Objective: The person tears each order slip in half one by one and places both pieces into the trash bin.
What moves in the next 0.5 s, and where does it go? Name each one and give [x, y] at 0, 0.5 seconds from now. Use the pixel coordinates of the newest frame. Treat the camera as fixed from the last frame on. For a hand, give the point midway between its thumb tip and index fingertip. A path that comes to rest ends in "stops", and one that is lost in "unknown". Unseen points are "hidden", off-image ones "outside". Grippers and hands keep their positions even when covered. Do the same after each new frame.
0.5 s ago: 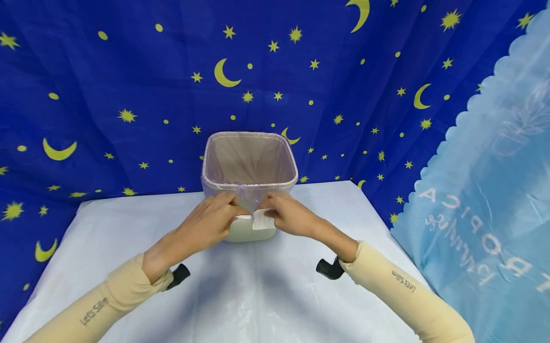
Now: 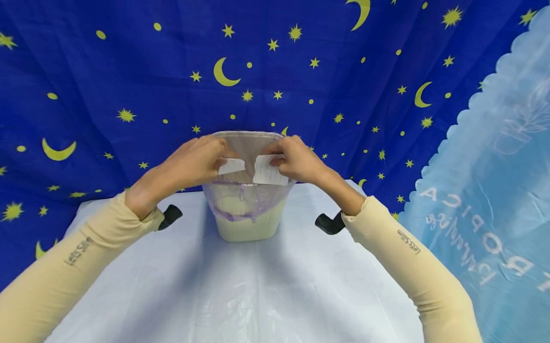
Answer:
left hand: [223, 164] [228, 150]
right hand: [267, 160] [267, 148]

